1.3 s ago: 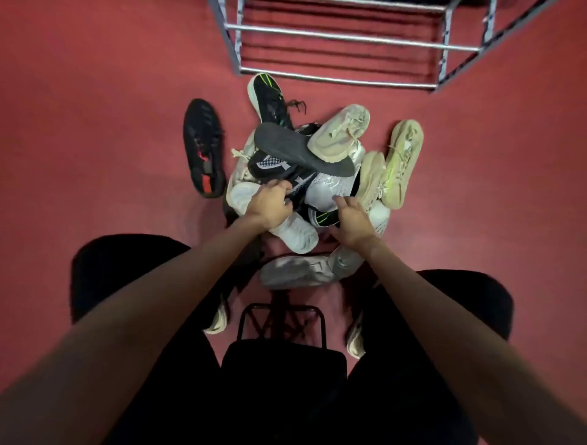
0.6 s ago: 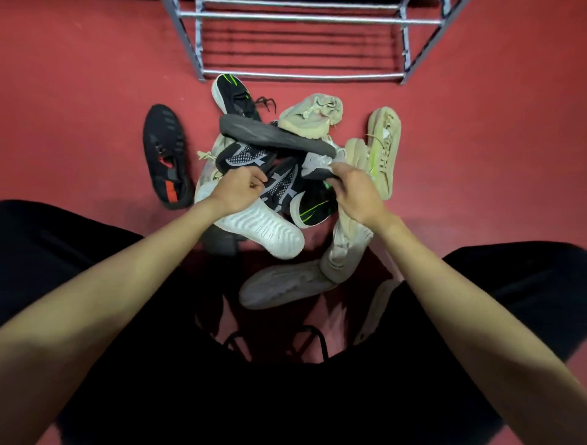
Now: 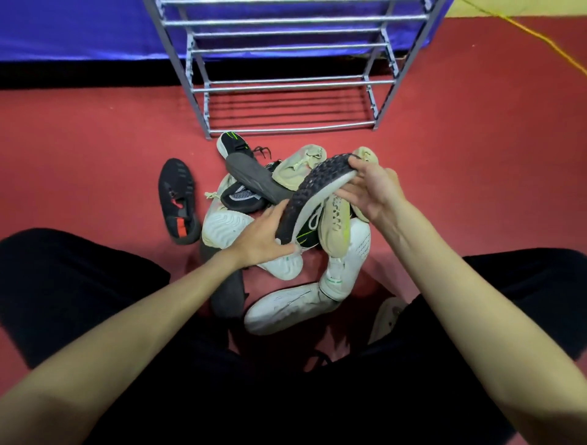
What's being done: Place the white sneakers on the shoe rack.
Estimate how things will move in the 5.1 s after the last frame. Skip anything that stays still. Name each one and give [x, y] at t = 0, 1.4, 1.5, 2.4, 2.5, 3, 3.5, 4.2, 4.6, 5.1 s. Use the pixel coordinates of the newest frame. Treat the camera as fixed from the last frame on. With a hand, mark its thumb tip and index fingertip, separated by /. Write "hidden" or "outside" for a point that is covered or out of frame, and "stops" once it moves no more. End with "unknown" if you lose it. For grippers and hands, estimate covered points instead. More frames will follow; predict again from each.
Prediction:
white sneaker with green tag: [315, 195] [294, 215] [294, 216] [229, 173] [242, 160] [307, 118] [321, 93] [333, 95] [333, 95] [329, 98]
white sneaker with green tag: [346, 260] [355, 259] [357, 257] [317, 179] [319, 161] [351, 118] [352, 95] stops
left hand: [298, 247]/[291, 203] [274, 242]/[281, 233] [273, 240]/[277, 232] [225, 180]/[223, 171] [237, 168]/[234, 163] [296, 136]/[296, 132] [321, 116]/[324, 109] [332, 118]/[332, 116] [330, 121]/[332, 117] [321, 128]/[327, 127]
right hand: [346, 160]/[340, 166] [335, 260]/[349, 257] [335, 258]/[350, 252] [302, 181]/[328, 181] [310, 168]/[325, 172] [347, 135]/[356, 124] [352, 114]/[357, 102] [355, 113]/[359, 110] [355, 117]/[359, 115] [352, 142]/[359, 124]

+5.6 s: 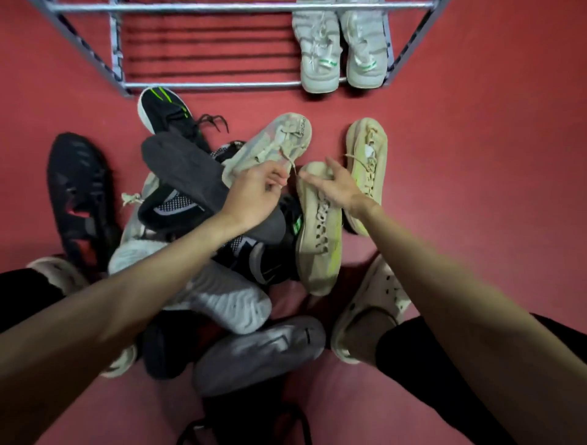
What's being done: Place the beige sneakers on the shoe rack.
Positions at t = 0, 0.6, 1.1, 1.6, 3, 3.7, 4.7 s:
beige sneaker with lime stripe: [318, 229] [335, 209] [287, 146] [271, 134] [187, 167] [128, 206] [92, 196]
beige sneaker with lime stripe: [365, 170] [365, 170] [365, 170] [370, 182] [312, 145] [243, 211] [231, 207]
left hand: [272, 184]/[286, 177] [291, 193]/[298, 204] [322, 164]/[308, 169] [277, 187]/[271, 155] [180, 214]/[188, 174] [100, 249]/[116, 220] [120, 264]/[116, 210]
right hand: [300, 177]/[328, 161] [362, 139]/[392, 167] [353, 203]/[343, 216] [359, 218]/[360, 219] [301, 206]/[345, 172] [270, 191]/[212, 171] [211, 233]/[236, 234]

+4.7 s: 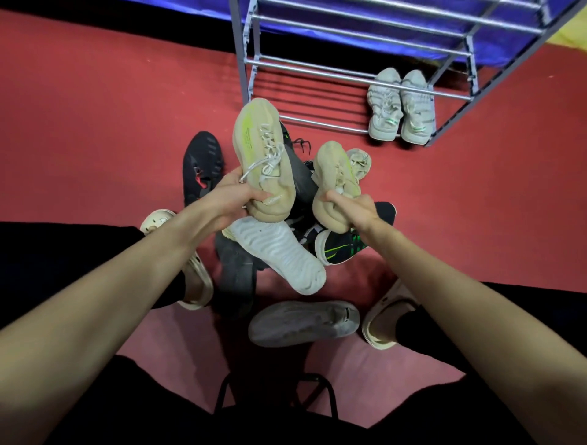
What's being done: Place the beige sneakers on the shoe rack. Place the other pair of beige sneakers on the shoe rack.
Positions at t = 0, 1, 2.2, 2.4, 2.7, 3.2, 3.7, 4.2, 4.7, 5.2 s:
beige sneaker with lime stripe: [263, 160] [283, 88] [289, 85] stops
beige sneaker with lime stripe: [336, 185] [320, 90] stops
beige sneaker with pink and grey panels: [357, 163] [357, 163] [357, 163] [357, 163] [338, 141] [359, 156] [343, 190] [338, 197] [337, 197] [344, 190]
white sneaker with ribbed sole: [277, 254] [277, 254] [277, 254] [277, 254] [277, 254] [277, 254] [274, 258] [266, 273] stops
left hand: [271, 200]/[271, 171] [281, 101]/[282, 101] [269, 130]/[274, 131] [282, 140]/[282, 148] [286, 158]/[275, 149] [271, 194]/[265, 170] [258, 252]/[237, 230] [254, 254]/[243, 248] [249, 217]/[225, 219] [246, 196]/[216, 192]
right hand: [322, 197]/[333, 204] [326, 106]/[320, 104] [311, 139]/[313, 134] [311, 162]/[321, 156] [309, 184]/[331, 169] [358, 173]/[364, 170] [322, 208]/[328, 204] [320, 213]/[322, 226] [320, 204]/[349, 224] [345, 191]/[355, 197]

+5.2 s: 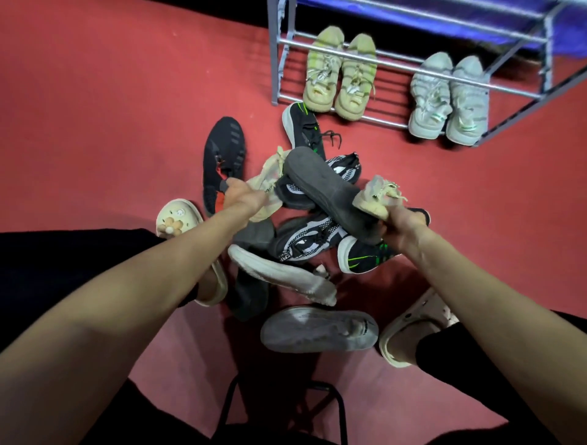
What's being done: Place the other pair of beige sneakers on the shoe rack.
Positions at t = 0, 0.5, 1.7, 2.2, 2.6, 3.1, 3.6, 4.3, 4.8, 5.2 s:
beige sneaker with pink and grey panels: [379, 199] [400, 167] [347, 228] [347, 228] [354, 222] [406, 183] [400, 81] [370, 14] [369, 15] [365, 38]
beige sneaker with pink and grey panels: [266, 186] [259, 134] [357, 184] [327, 183] [303, 168] [326, 145] [339, 39] outside outside [322, 30]
left hand: [268, 195]/[237, 188] [238, 157]/[211, 147] [317, 181]/[301, 160] [278, 209]/[281, 204] [271, 204]/[273, 200] [303, 178]/[307, 172] [335, 73]/[333, 72] [331, 34]/[328, 36] [327, 22]/[316, 43] [314, 119]/[305, 106]
right hand: [378, 198]/[388, 205] [464, 169]/[458, 170] [410, 166]/[410, 167] [404, 169]/[405, 176] [313, 236]/[316, 245] [405, 198]/[394, 210] [407, 97]/[400, 109] [378, 36]/[378, 41] [379, 35]/[376, 43] [358, 95]/[372, 81]

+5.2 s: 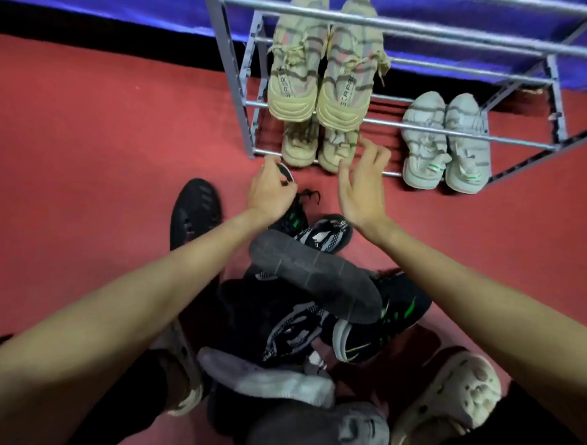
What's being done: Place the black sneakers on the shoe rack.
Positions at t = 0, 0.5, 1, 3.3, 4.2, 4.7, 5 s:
black sneaker with orange V marks: [316, 276] [316, 274] [335, 273] [341, 268] [400, 288] [381, 304] [395, 301]
black sneaker with orange V marks: outside outside outside [219, 404] hidden hidden outside
left hand: [293, 185]/[282, 167] [279, 282]/[291, 230] [295, 249]/[288, 264] [262, 304]/[230, 277] [220, 291]/[227, 151] [251, 247]/[262, 281] [316, 249]/[325, 260]
right hand: [344, 160]/[359, 141] [339, 323]/[339, 264] [388, 251]/[390, 253] [335, 291]/[346, 269] [399, 300]/[402, 277] [394, 311]/[390, 290] [402, 307]/[404, 295]

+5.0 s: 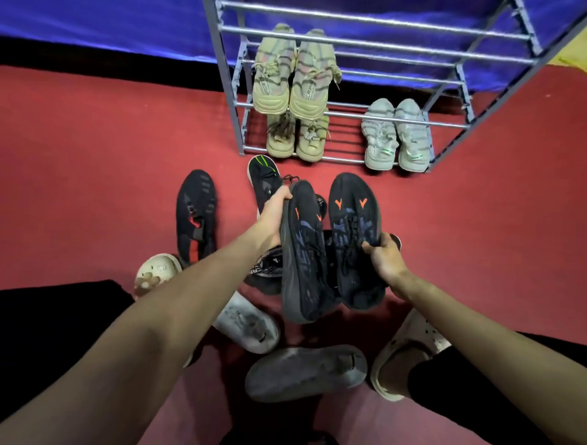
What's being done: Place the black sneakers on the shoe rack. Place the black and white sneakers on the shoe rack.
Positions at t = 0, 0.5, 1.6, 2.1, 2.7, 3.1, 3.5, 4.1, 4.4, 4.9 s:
black sneaker with orange V marks: [356, 240] [349, 249] [399, 217] [458, 128] [450, 88] [448, 91] [449, 93] [454, 116] stops
black sneaker with orange V marks: [305, 251] [299, 256] [328, 205] [402, 110] [415, 80] [418, 82] [417, 89] [410, 113] stops
black and white patterned sneaker: [267, 270] [267, 270] [267, 270] [267, 270] [267, 270] [267, 270] [267, 270] [267, 270] [293, 263] [294, 264]
left hand: [292, 198]/[298, 204] [288, 247]/[268, 241] [327, 236]/[326, 233] [393, 132]/[388, 134] [408, 102]/[399, 108] [416, 108]/[407, 112] [415, 107]/[399, 114] [323, 210]/[326, 207] [289, 260]/[280, 242] [277, 269]/[258, 247]
right hand: [360, 243]/[364, 238] [352, 250]/[356, 243] [408, 227]/[407, 220] [474, 144]/[476, 138] [466, 98]/[463, 98] [466, 103]/[462, 105] [464, 106]/[465, 107] [372, 233]/[375, 224] [335, 252]/[338, 230] [340, 238]/[335, 230]

